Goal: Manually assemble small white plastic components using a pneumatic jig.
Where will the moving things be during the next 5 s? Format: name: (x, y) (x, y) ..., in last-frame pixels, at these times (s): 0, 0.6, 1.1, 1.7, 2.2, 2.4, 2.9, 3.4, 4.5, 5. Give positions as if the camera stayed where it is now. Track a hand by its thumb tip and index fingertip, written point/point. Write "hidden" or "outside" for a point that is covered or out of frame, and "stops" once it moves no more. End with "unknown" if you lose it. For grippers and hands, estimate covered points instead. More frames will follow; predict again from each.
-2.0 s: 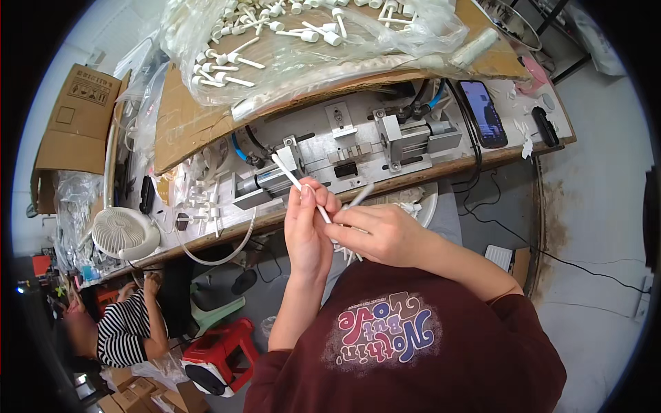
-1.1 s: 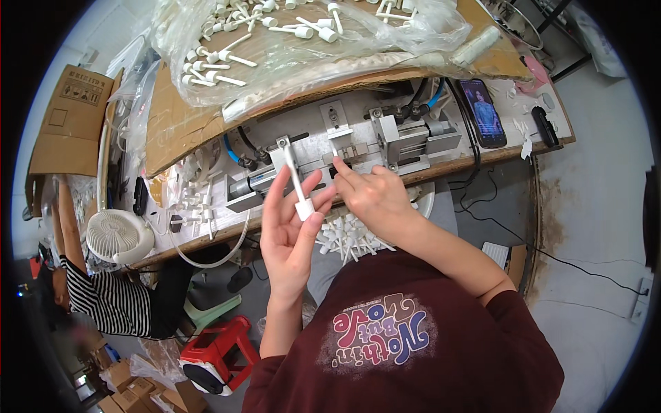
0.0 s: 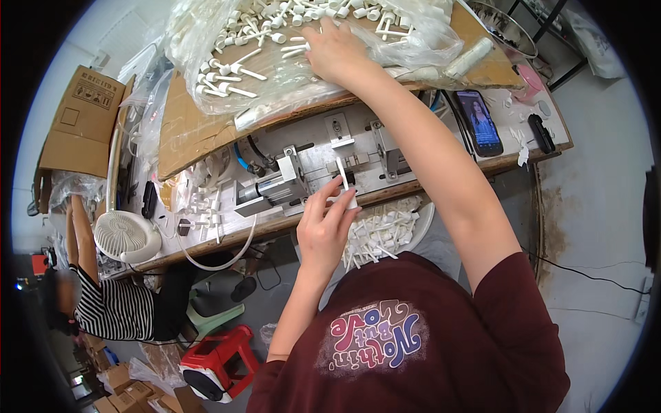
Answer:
white plastic stem with cap: (345, 182) (341, 168) hidden hidden hidden hidden hidden hidden hidden hidden
white plastic stem with cap: hidden (293, 40) (345, 168) (331, 177) (343, 173) (342, 168) (343, 173) hidden hidden hidden
white plastic stem with cap: hidden hidden (356, 159) (359, 177) (380, 180) (375, 185) (379, 182) (358, 185) (340, 173) hidden
white plastic stem with cap: hidden hidden hidden (372, 196) (397, 201) (396, 208) (407, 211) hidden (393, 202) (341, 170)
left hand: (354, 210)/(352, 190) (349, 201)/(346, 184) (364, 195)/(348, 175) (337, 196)/(333, 180) (354, 206)/(348, 190) (350, 201)/(347, 186) (364, 212)/(358, 191) (359, 214)/(361, 195) (388, 234)/(390, 216) (348, 203)/(349, 187)
right hand: (309, 55)/(309, 38) (305, 58)/(315, 39) (363, 184)/(365, 165) (363, 202)/(361, 184) (380, 201)/(382, 185) (377, 209)/(379, 192) (380, 208)/(387, 196) (373, 204)/(369, 192) (388, 187)/(354, 187) (389, 202)/(375, 206)

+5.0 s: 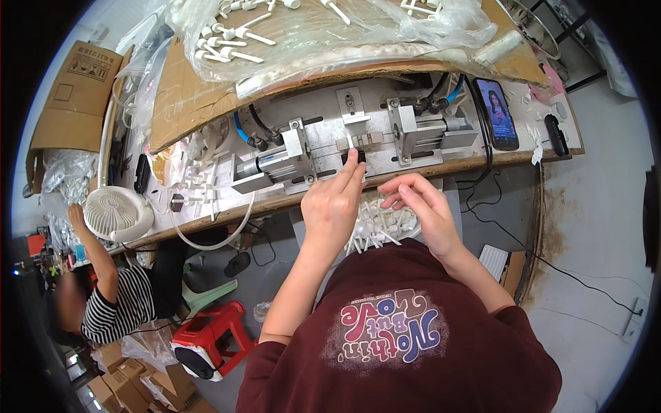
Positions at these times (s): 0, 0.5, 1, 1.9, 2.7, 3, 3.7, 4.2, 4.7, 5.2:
white plastic stem with cap: hidden hidden hidden hidden hidden hidden hidden (389, 72) (390, 158) (374, 171)
white plastic stem with cap: hidden hidden hidden hidden hidden hidden (323, 19) (370, 84) (379, 172) (338, 171)
left hand: (356, 184)/(358, 167) (355, 180)/(356, 165) outside (225, 27)/outside (276, 33)/(281, 26) (302, 28)/(299, 24) (318, 32)/(301, 26) (373, 103)/(344, 96) (400, 193)/(393, 183) (352, 181)/(347, 183)
right hand: (402, 187)/(386, 190) (387, 211)/(384, 208) (376, 239)/(377, 236) (376, 237)/(380, 232) (372, 248)/(374, 239) (372, 251)/(376, 244) (374, 246)/(377, 240) (397, 195)/(403, 170) (395, 204)/(398, 176) (377, 205)/(378, 184)

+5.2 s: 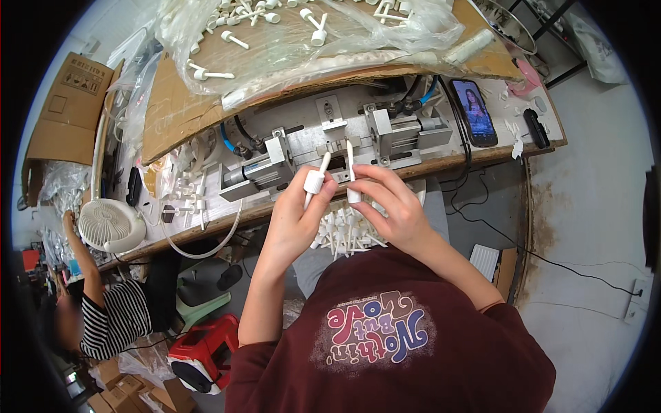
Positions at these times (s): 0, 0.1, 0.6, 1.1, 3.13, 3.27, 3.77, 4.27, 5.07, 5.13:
white plastic stem with cap: (352, 173) (341, 172) (329, 148) (331, 153) hidden hidden hidden hidden hidden hidden
white plastic stem with cap: (318, 176) (309, 175) (284, 195) (295, 209) (327, 146) stops
white plastic stem with cap: (308, 199) (300, 201) (289, 182) (286, 197) (321, 192) (322, 193) (326, 194) (323, 193) stops
left hand: (331, 184)/(328, 187) (325, 184)/(322, 189) (271, 183)/(303, 191) (313, 207)/(298, 191) (327, 229)/(318, 199) (328, 231)/(320, 201) (330, 233)/(323, 203) (328, 230)/(321, 202) stops
right hand: (358, 207)/(357, 185) (351, 202)/(346, 184) (346, 184)/(342, 178) (334, 185)/(332, 176) (345, 183)/(341, 176) (344, 183)/(341, 176) (344, 184)/(341, 175) (346, 184)/(340, 175) (344, 185)/(344, 180) (343, 185)/(343, 179)

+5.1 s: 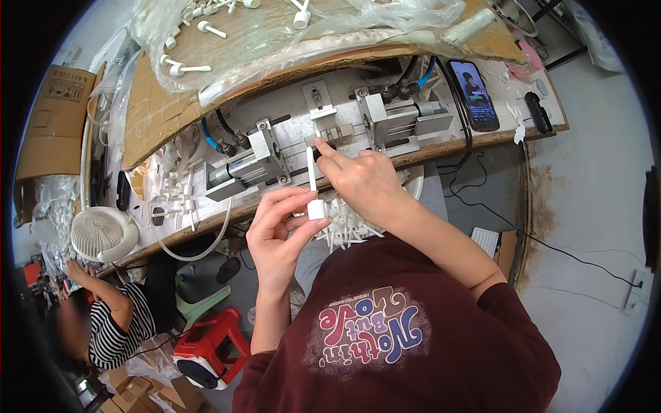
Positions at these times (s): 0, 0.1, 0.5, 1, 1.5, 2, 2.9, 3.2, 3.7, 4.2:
white plastic stem with cap: (317, 135) (318, 135) (318, 135) (354, 222) hidden hidden hidden hidden hidden hidden
white plastic stem with cap: (313, 186) (313, 186) (310, 187) (313, 172) (322, 140) (321, 142) hidden hidden hidden hidden
left hand: (321, 223)/(311, 195) (321, 223)/(312, 195) (320, 224)/(309, 197) (321, 202)/(314, 178) (334, 174)/(332, 157) (331, 177)/(329, 161) (341, 250)/(315, 213) (348, 232)/(321, 197) (353, 205)/(334, 182) (347, 214)/(333, 195)
right hand: (337, 177)/(337, 172) (336, 177)/(336, 171) (336, 174)/(333, 165) (360, 229)/(354, 217) (372, 230)/(368, 220) (372, 227)/(368, 217) (381, 233)/(369, 198) (371, 225)/(356, 196) (367, 217)/(366, 188) (368, 215)/(366, 186)

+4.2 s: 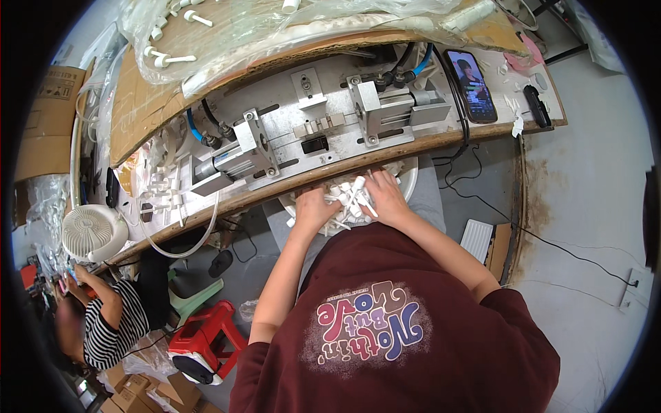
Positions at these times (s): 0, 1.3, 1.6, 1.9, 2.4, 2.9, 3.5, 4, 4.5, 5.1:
left hand: (340, 206)/(325, 186) (311, 210)/(299, 192) (298, 210)/(295, 199) (297, 205)/(296, 199) (298, 200)/(285, 193) (292, 201)/(274, 191) (292, 202)/(281, 200) (291, 203)/(286, 205) (294, 207)/(289, 202) (322, 212)/(317, 214)
right hand: (361, 207)/(359, 178) (380, 205)/(383, 179) (379, 206)/(382, 180) unknown

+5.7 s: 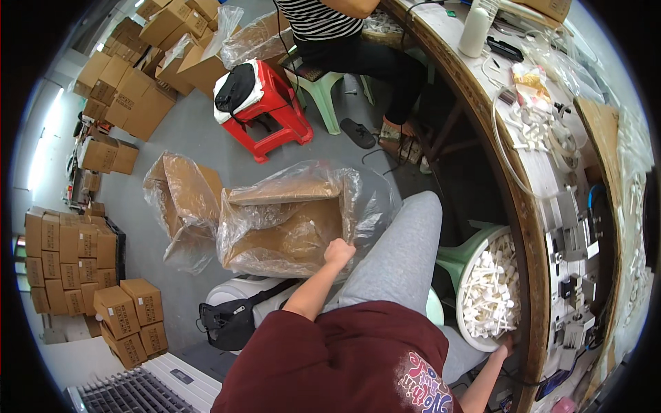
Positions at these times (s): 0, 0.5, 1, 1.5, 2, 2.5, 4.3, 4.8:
white plastic basin of parts: (494, 289) (494, 289) (494, 289) (494, 289) (494, 289) (475, 243) (311, 235) (293, 217)
cardboard box with plastic liner: (291, 222) (287, 201) (297, 199) (300, 200) (300, 200) (300, 200) (300, 200) (292, 199)
left hand: (356, 245)/(343, 245) (333, 188)/(332, 194) (333, 235)/(324, 224) (415, 207)/(414, 184) (473, 243)/(474, 238) (441, 205)/(441, 199) (283, 242)/(281, 238) (306, 188)/(288, 201)
right hand: (510, 331)/(511, 333) (509, 335)/(512, 337) (513, 338)/(515, 337) (503, 330)/(502, 326) (495, 330)/(496, 326) (492, 298)/(500, 293) (341, 235)/(345, 231) (374, 234)/(378, 229)

